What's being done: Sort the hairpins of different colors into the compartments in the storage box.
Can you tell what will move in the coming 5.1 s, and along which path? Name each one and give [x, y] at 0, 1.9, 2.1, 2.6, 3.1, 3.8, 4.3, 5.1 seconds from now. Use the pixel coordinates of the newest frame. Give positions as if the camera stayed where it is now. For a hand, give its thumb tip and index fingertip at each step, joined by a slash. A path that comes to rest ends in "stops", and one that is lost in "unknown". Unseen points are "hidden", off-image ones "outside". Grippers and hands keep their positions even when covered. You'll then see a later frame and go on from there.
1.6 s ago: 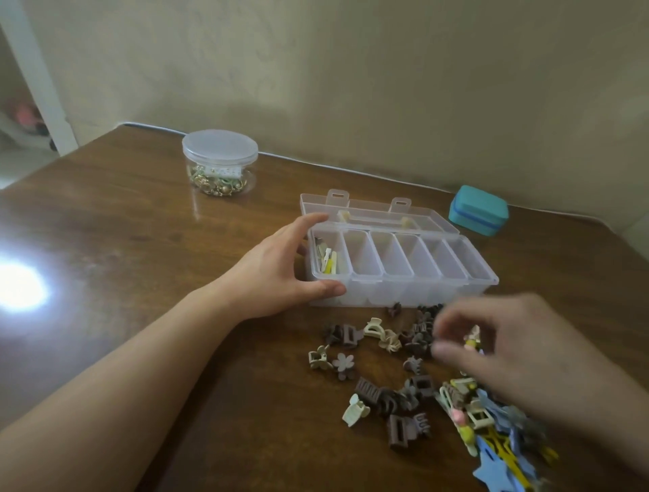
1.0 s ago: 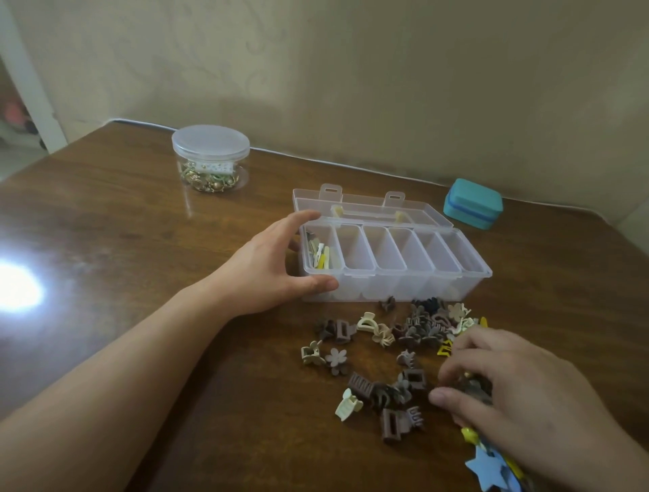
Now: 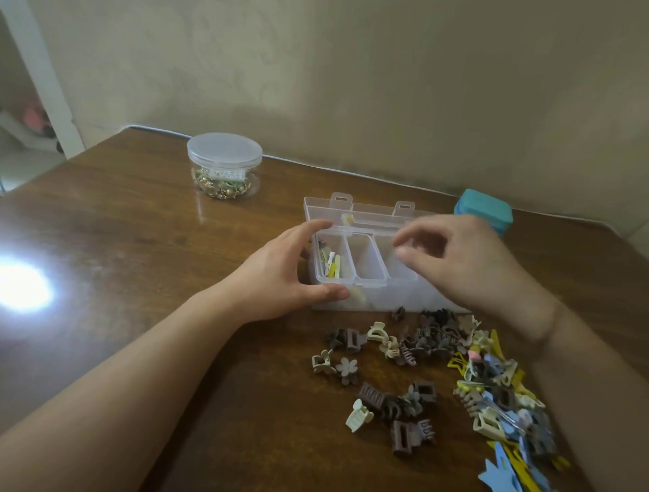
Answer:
yellow star hairpin: [515, 464] [515, 464] [515, 464] [515, 464] [515, 464] [515, 462] [500, 430] [359, 270]

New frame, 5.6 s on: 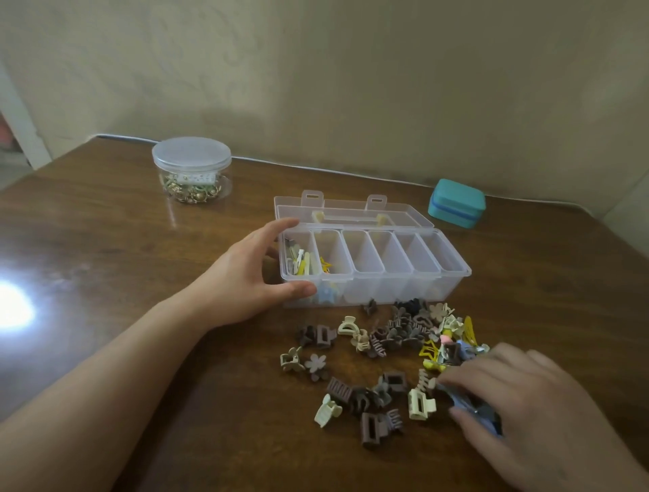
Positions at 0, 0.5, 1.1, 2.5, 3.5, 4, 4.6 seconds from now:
blue and silver alligator clip: [460, 400] [449, 398] [359, 235] [328, 263] stops
cream straight hairpin: hidden hidden hidden [444, 314] hidden hidden [374, 228]
right hand: [460, 448]/[442, 401] [461, 412]/[461, 381] [358, 250]/[367, 244] [449, 362]/[424, 347] [423, 301]/[413, 295] [450, 346]/[438, 330] [376, 214]/[379, 201]

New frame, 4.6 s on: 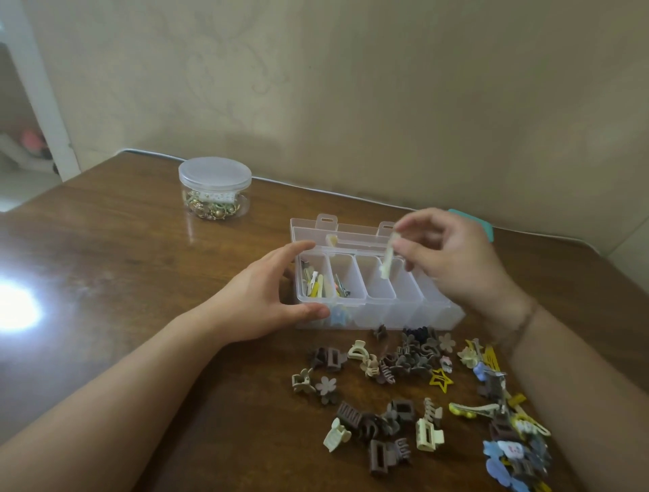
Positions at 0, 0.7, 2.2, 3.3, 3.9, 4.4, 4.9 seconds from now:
cream straight hairpin: [388, 257] [346, 289] stops
tiny white hair clip: [446, 363] [446, 363] [446, 363] [446, 363] [446, 363] [446, 381] [412, 286]
right hand: [390, 243]/[395, 231] [436, 384]/[430, 368] [429, 290]/[420, 282] [370, 237]/[370, 236] [451, 383]/[445, 361] [447, 391]/[431, 368] [410, 294]/[409, 280]

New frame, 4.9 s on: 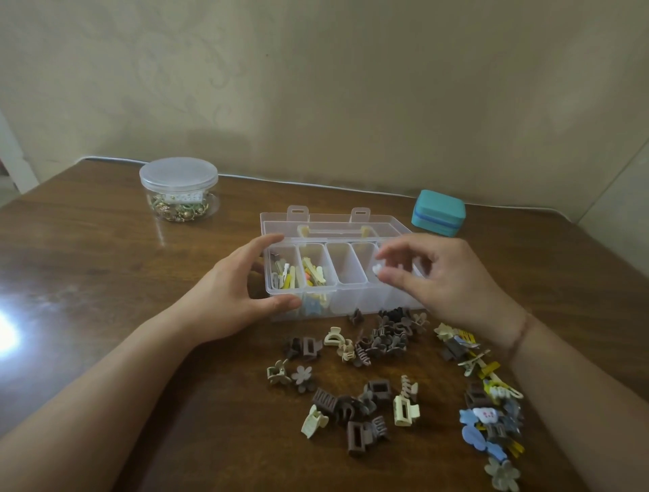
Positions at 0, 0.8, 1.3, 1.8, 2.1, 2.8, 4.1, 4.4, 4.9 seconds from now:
yellow ornament hair clip: [496, 390] [496, 387] [428, 294] [357, 284] [350, 308] stops
blue heart hair clip: [482, 442] [482, 442] [482, 442] [482, 442] [482, 442] [482, 442] [482, 442] [482, 442] [464, 426]
right hand: [377, 276]/[375, 262] [500, 405]/[485, 384] [435, 292]/[418, 286] [364, 264]/[356, 263] [379, 266]/[371, 262] [500, 414]/[453, 385] [418, 322]/[405, 315] [526, 450]/[481, 431] [482, 427]/[462, 419]

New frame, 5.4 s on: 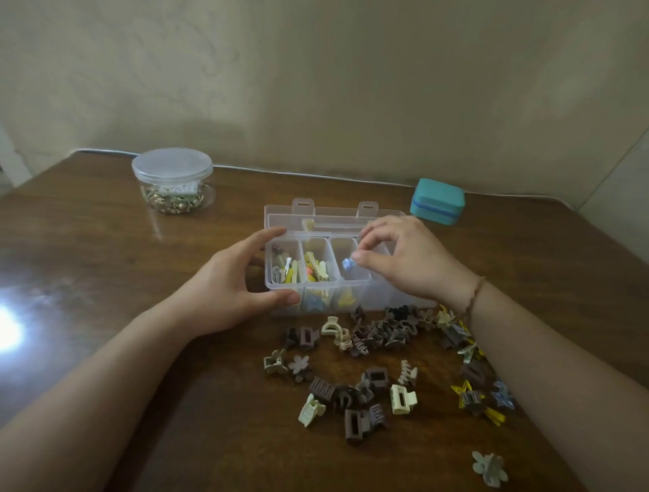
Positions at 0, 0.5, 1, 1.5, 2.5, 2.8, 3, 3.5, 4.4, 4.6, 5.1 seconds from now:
yellow star hairpin: [472, 399] [472, 399] [469, 391] [357, 238] [338, 256] hidden hidden hidden hidden hidden hidden
yellow rectangular snap clip: [466, 319] [466, 319] [466, 319] [469, 321] [473, 324] [444, 240] [357, 256] [346, 271] hidden hidden hidden
small yellow clip with pale star: [451, 311] [451, 311] [451, 311] [451, 311] [451, 311] [451, 311] [451, 311] [451, 311] [451, 311] [451, 311] [467, 286]
right hand: [349, 252]/[355, 257] [497, 404]/[490, 379] [495, 406]/[481, 393] [365, 244]/[366, 241] [469, 317]/[465, 305] [453, 229]/[459, 217] [359, 241]/[364, 237] [472, 296]/[460, 288] [430, 220]/[427, 214] [459, 260]/[454, 256] [456, 283]/[455, 277]

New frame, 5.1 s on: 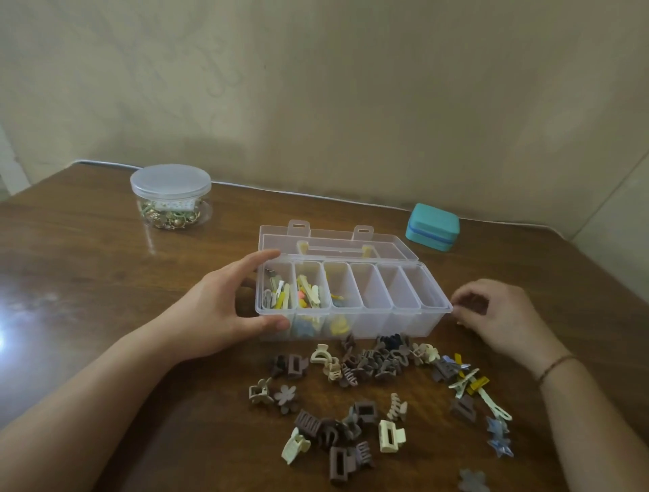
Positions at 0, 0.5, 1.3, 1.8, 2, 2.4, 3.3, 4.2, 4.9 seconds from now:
small yellow clip with pale star: [458, 321] [329, 293] [338, 296] hidden hidden hidden hidden hidden hidden
long cream loop hairpin: [495, 405] [493, 401] [490, 396] [372, 262] [334, 291] [341, 299] stops
yellow bar hair clip: [478, 384] [478, 384] [478, 384] [478, 384] [478, 384] [390, 348] [378, 356] [343, 302] [343, 302]
translucent blue double-star clip: [499, 436] [499, 436] [499, 436] [499, 436] [499, 436] [499, 436] [499, 436] [499, 436] [491, 407]
right hand: [449, 312]/[448, 306] [333, 279]/[330, 281] [497, 415]/[498, 408] [385, 273]/[390, 273] [333, 279]/[341, 286] [405, 359]/[392, 351] [395, 370]/[382, 358] [436, 307]/[424, 296] [497, 441]/[486, 394]

